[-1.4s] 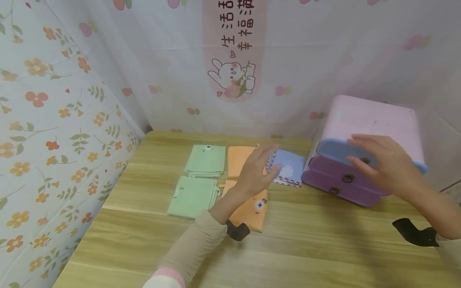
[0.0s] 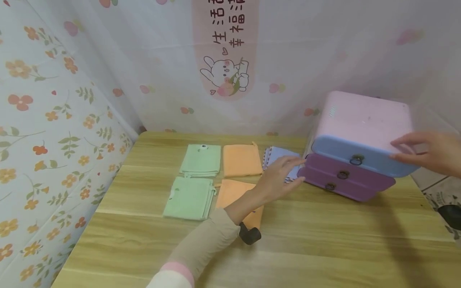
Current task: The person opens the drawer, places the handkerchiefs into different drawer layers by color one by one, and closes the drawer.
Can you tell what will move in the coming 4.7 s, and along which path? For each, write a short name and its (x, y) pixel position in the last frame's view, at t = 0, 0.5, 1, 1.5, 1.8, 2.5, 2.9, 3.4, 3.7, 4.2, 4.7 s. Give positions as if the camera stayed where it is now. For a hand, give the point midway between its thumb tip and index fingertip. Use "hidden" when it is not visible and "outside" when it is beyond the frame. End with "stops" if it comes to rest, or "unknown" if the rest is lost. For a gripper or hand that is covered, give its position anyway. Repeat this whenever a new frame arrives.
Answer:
blue plastic drawer: (364, 156) (364, 156) (364, 156) (364, 156) (364, 156) (367, 154) (367, 155) (367, 157) (366, 161) (367, 166) (366, 172)
left hand: (309, 170) (336, 169) (351, 164) (358, 166) (361, 166) (366, 161) (364, 163) (363, 166) (363, 172) (363, 181) (363, 193)

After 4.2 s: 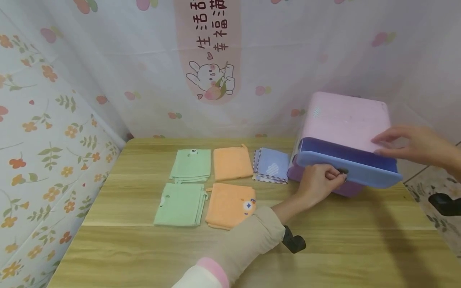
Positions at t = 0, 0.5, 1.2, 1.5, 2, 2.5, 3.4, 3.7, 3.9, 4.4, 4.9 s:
blue plastic drawer: (348, 164) (348, 169) (349, 177) (348, 179) (347, 181) (348, 184) stops
left hand: (347, 178) (348, 190) (346, 206) (346, 211) (345, 214) (345, 220) (332, 225) (309, 214) (288, 197) (235, 156) (200, 152)

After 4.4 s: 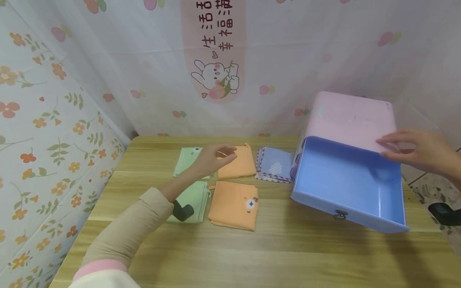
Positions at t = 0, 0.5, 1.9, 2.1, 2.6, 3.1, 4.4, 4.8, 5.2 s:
left hand: (239, 154) (204, 150) (181, 165) (182, 165) (182, 166) (184, 166) (186, 161) stops

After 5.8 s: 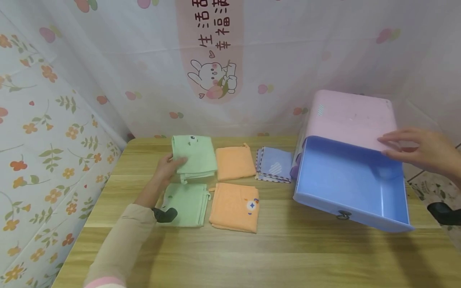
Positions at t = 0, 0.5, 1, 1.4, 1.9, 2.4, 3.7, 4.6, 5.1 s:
folded green handkerchief: (194, 156) (212, 153) (240, 152) (272, 158) (291, 148) (316, 151) (338, 169) (348, 177) (341, 180)
left hand: (186, 155) (204, 152) (230, 152) (261, 155) (284, 146) (310, 145) (336, 161) (336, 160) (333, 142)

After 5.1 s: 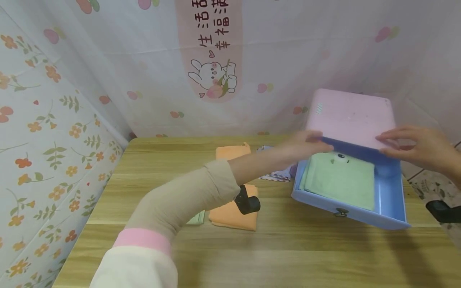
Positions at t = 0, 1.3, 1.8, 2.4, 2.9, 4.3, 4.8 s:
folded green handkerchief: (196, 218) (196, 218) (196, 218) (196, 218) (196, 218) (184, 201) (184, 202)
left hand: (330, 140) (208, 141) (172, 166) (169, 184) (172, 189) (173, 189) (176, 190)

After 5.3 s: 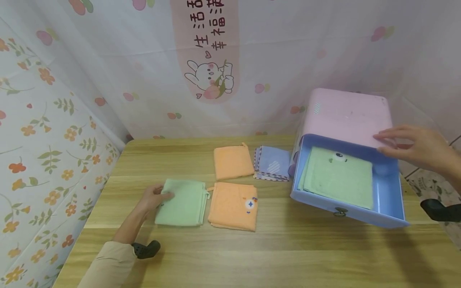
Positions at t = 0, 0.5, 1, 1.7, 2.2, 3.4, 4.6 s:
folded green handkerchief: (181, 202) (185, 196) (197, 186) (230, 174) (257, 162) (315, 137) (344, 169)
left hand: (174, 190) (179, 183) (189, 173) (222, 160) (246, 146) (305, 120) (341, 147)

